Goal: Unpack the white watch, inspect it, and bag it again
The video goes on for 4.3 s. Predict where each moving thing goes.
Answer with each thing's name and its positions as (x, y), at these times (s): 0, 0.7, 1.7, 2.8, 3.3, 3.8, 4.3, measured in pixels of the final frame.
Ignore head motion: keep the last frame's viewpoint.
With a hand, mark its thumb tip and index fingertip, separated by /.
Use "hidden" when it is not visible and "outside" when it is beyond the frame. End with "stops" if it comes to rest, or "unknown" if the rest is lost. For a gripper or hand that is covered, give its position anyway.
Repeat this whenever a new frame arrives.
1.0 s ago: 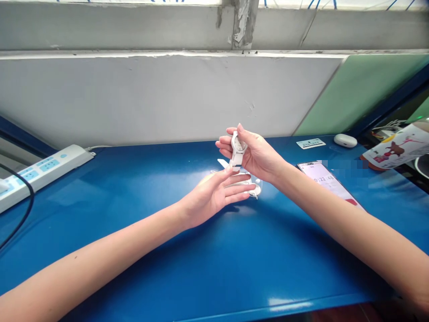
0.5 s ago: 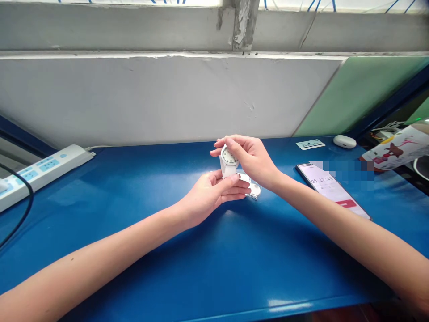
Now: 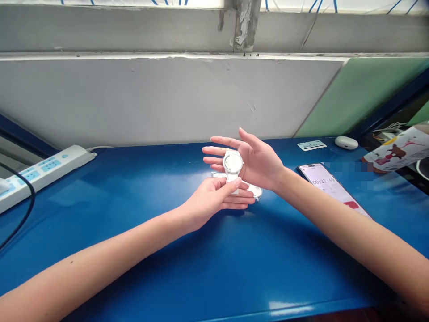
white wristwatch: (233, 163) (233, 162) (227, 152) (263, 169) (263, 177) (252, 180) (248, 182)
clear plastic bag with white label: (244, 187) (244, 187) (244, 187) (238, 185) stops
left hand: (249, 180)/(252, 191) (248, 175)/(253, 193) (233, 168)/(235, 173) (234, 195)/(231, 175) (232, 190)/(230, 175) stops
right hand: (236, 129)/(212, 140) (237, 123)/(213, 152) (231, 149)/(223, 143) (268, 164)/(264, 163) (266, 175)/(265, 174) (255, 179)/(250, 178) (252, 187)/(243, 187)

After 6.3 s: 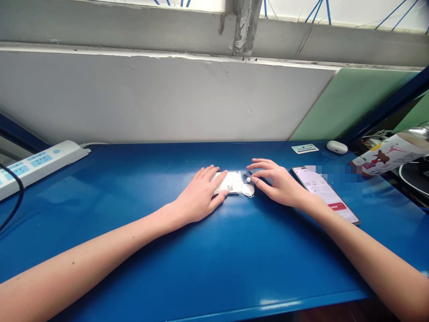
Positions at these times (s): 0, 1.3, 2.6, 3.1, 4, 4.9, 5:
clear plastic bag with white label: (232, 182) (231, 184) (230, 184) (229, 184) (235, 185) (242, 187) (241, 188)
left hand: (226, 192)/(226, 173) (226, 193)/(230, 177) (225, 192)/(230, 177) (228, 195)/(228, 175) (230, 195)/(232, 174) (230, 207)/(228, 160) (229, 207)/(231, 160)
right hand: (254, 180)/(248, 184) (245, 188)/(238, 184) (242, 190)/(232, 187) (240, 188)/(232, 186) (249, 181)/(242, 180) (254, 167)/(250, 171) (252, 168)/(247, 169)

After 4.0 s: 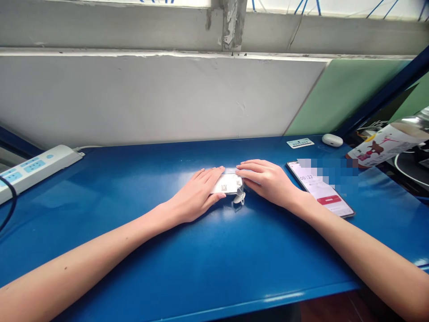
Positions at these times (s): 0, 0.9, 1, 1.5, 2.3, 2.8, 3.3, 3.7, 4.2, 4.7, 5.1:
white wristwatch: (231, 182) (237, 176) (236, 176) (231, 181) (231, 181) (231, 181) (231, 180) (230, 179) stops
left hand: (224, 192)/(226, 171) (224, 205)/(220, 157) (223, 205)/(223, 158) (228, 207)/(223, 171) (229, 203)/(221, 168) (227, 203)/(222, 168) (227, 202)/(223, 168) (226, 199)/(220, 167) (221, 192)/(219, 168) stops
right hand: (243, 178)/(235, 177) (246, 163)/(242, 168) (245, 165)/(240, 166) (242, 178)/(236, 167) (241, 203)/(235, 165) (241, 203)/(235, 165) (239, 202)/(234, 165) (239, 200)/(234, 165) (240, 185)/(236, 166) stops

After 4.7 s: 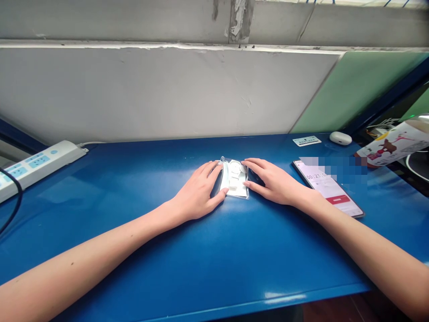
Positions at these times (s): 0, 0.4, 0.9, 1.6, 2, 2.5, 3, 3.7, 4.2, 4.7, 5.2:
right hand: (245, 183)/(242, 164) (246, 183)/(242, 164) (247, 179)/(242, 171) (246, 185)/(238, 163) (245, 186)/(238, 166) (245, 192)/(240, 167) (246, 193)/(240, 169) (249, 176)/(242, 168) (244, 194)/(238, 167) (244, 194)/(240, 164) (247, 181)/(234, 172)

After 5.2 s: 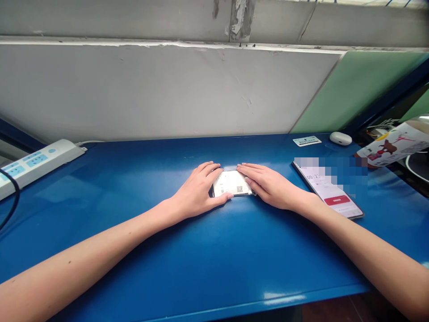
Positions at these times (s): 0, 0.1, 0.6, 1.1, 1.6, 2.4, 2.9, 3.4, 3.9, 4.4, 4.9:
right hand: (247, 181)/(234, 172) (248, 181)/(235, 171) (251, 180)/(234, 171) (252, 177)/(233, 172) (254, 178)/(242, 182) (250, 192)/(243, 184) (248, 186)/(243, 182) (252, 181)/(247, 175) (247, 184)/(242, 172) (248, 183)/(245, 174) (250, 184)/(245, 175)

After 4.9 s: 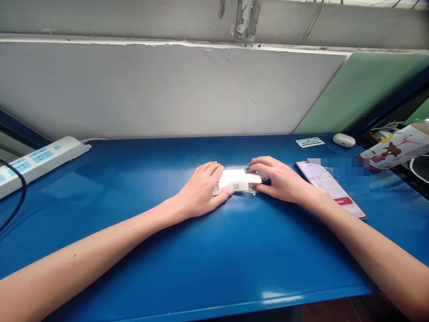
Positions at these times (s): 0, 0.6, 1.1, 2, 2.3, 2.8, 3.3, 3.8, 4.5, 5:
white wristwatch: (243, 180) (256, 162) (253, 167) (245, 141) (237, 145) (233, 146) (231, 145) (234, 147) (231, 140) (230, 143)
clear plastic bag with white label: (233, 181) (234, 181) (233, 182) (221, 177) stops
left hand: (232, 192)/(230, 176) (232, 192)/(227, 175) (230, 186)/(224, 146) (251, 172)/(258, 184) (245, 174)/(259, 188) (245, 173)/(259, 184) (239, 171)/(251, 183) (242, 173)/(250, 186) (241, 174)/(250, 189) (238, 172)/(248, 186)
right hand: (252, 184)/(248, 174) (263, 162)/(262, 157) (256, 170)/(252, 165) (247, 123)/(231, 148) (242, 138)/(220, 146) (237, 140)/(216, 148) (235, 133)/(214, 144) (240, 129)/(217, 141) (234, 131)/(212, 145) (235, 136)/(211, 145)

